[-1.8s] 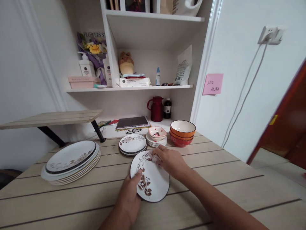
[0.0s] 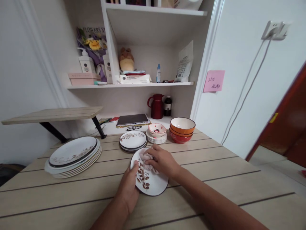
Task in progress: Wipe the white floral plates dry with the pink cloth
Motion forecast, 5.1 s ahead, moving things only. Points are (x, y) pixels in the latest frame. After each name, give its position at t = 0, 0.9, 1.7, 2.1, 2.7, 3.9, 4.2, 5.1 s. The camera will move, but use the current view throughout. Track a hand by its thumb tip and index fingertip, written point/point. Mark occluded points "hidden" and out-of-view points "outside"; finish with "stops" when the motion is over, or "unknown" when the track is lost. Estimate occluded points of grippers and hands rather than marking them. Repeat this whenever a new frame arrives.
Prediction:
pink cloth: (148, 160) (146, 158) (161, 175) (148, 170) (146, 155) (153, 193) (158, 166) (142, 179)
left hand: (140, 161)/(144, 158) (149, 172)/(147, 160) (143, 165)/(143, 160) (140, 160)/(143, 158) (147, 167)/(144, 157) (139, 157)/(152, 160) (140, 159)/(149, 160) (135, 158)/(149, 159)
right hand: (148, 163)/(145, 156) (152, 162)/(142, 160) (165, 173)/(158, 172) (150, 169)/(143, 164) (147, 160)/(142, 151) (163, 194)/(157, 202) (166, 169)/(160, 170) (150, 182)/(146, 184)

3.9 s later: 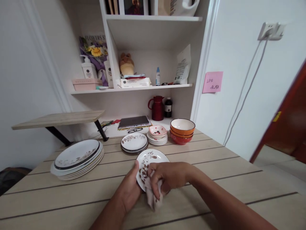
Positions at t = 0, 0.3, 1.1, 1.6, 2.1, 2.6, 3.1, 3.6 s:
white floral plate: (153, 170) (152, 170) (151, 170) (152, 168) (153, 165) (154, 163) (158, 166) (157, 164)
pink cloth: (153, 194) (159, 167) (143, 180) (151, 159) (156, 153) (151, 150) (145, 154) (161, 157)
right hand: (164, 195)/(158, 202) (167, 170)/(161, 172) (151, 183)/(147, 185) (156, 159)/(153, 160) (160, 154)/(157, 155) (155, 151)/(151, 149) (148, 157)/(145, 158) (166, 162)/(164, 163)

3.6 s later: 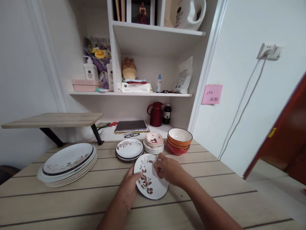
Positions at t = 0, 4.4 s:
white floral plate: (151, 176) (154, 182)
pink cloth: (156, 168) (161, 190)
left hand: (146, 173)/(143, 161) (138, 160)/(146, 170)
right hand: (161, 174)/(159, 175) (164, 196)/(159, 197)

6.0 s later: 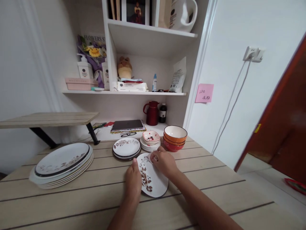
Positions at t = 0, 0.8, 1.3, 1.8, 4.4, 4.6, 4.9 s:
pink cloth: (153, 158) (145, 176) (165, 182) (150, 159) (164, 183) (160, 182) (151, 169)
right hand: (154, 159)/(152, 160) (146, 182)/(139, 181) (164, 185)/(160, 186) (152, 164)/(148, 161) (161, 182)/(158, 178) (155, 180)/(151, 177) (151, 174)/(144, 160)

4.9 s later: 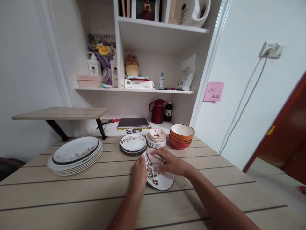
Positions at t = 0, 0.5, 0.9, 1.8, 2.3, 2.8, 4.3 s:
pink cloth: (157, 164) (159, 158) (149, 157) (165, 158) (149, 156) (168, 172) (163, 157)
right hand: (158, 169)/(151, 155) (164, 162)/(158, 157) (157, 165)/(150, 160) (170, 160)/(164, 154) (155, 165)/(147, 159) (175, 179)/(166, 175) (166, 159)/(161, 153)

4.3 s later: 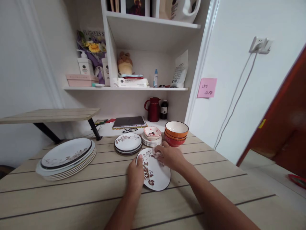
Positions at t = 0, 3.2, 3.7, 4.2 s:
pink cloth: (157, 155) (155, 162) (151, 166) (147, 154)
right hand: (160, 158)/(156, 152) (157, 161)/(153, 159) (152, 167)/(146, 164) (153, 160)/(144, 155)

